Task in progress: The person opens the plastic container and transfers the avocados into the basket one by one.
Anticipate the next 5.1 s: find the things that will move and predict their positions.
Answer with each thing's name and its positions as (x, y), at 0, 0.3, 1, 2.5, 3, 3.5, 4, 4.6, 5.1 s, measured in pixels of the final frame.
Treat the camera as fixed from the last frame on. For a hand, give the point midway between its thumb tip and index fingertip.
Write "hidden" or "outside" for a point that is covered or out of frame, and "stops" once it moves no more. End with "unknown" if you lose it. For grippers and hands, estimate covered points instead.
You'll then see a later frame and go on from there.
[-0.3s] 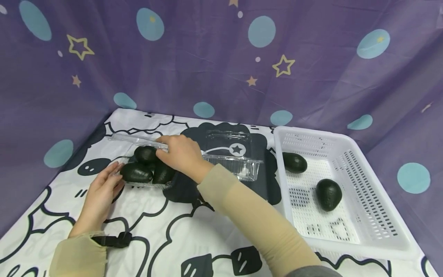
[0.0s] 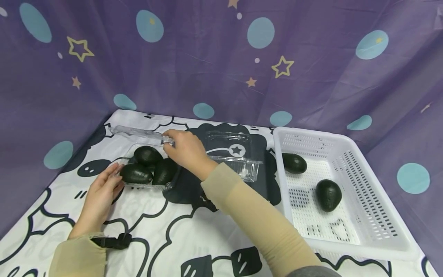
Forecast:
dark green avocado: (164, 172) (164, 172) (164, 172) (164, 172) (162, 173) (161, 172) (161, 171) (160, 169) (161, 159)
right hand: (160, 137) (167, 129) (177, 126) (147, 155) (151, 169) (154, 171) (151, 171) (149, 172) (151, 158)

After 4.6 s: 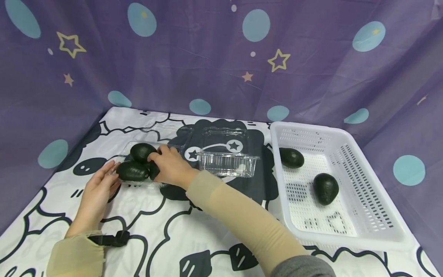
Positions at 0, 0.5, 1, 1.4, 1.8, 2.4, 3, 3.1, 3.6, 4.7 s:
dark green avocado: (156, 167) (157, 157) (155, 152) (156, 149) (159, 144) (170, 141) (187, 142) (195, 142) (211, 141) (244, 144)
right hand: (146, 170) (147, 156) (142, 151) (143, 148) (144, 142) (154, 135) (175, 136) (183, 137) (199, 135) (233, 137)

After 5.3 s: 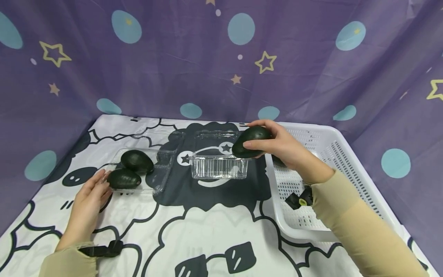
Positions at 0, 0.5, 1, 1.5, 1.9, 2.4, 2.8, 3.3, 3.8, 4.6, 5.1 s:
dark green avocado: (252, 142) (270, 143) (287, 145) (299, 149) (303, 156) (296, 165) (292, 171) (291, 175) (291, 178) (291, 181) (292, 183)
right hand: (242, 136) (260, 136) (279, 138) (291, 142) (294, 148) (286, 158) (281, 164) (280, 169) (278, 173) stops

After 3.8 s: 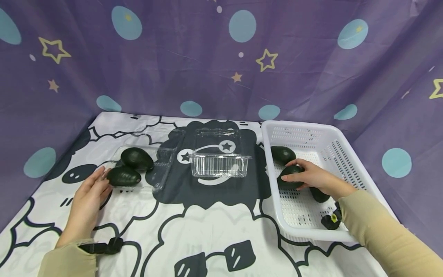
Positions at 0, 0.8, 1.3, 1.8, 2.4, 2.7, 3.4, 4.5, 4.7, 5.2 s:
right hand: (278, 172) (277, 175) (278, 173) (280, 170) (281, 162) (278, 155) (272, 144) (254, 125) (248, 124) (238, 122)

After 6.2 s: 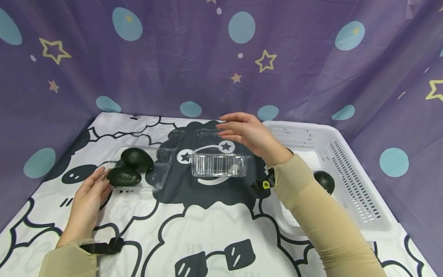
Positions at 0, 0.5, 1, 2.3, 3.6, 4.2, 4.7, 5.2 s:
right hand: (217, 122) (202, 125) (189, 130) (154, 144) (131, 164) (129, 167) (124, 171) (123, 169)

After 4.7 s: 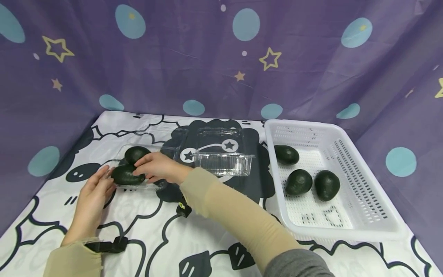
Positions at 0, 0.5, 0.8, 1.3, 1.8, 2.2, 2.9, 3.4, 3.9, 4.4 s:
dark green avocado: (128, 175) (128, 175) (128, 175) (128, 175) (128, 175) (129, 175) (128, 173) (127, 171) (127, 166) (122, 158)
right hand: (128, 170) (126, 168) (126, 170) (121, 173) (118, 173) (119, 172) (118, 168) (119, 165) (119, 160) (116, 153)

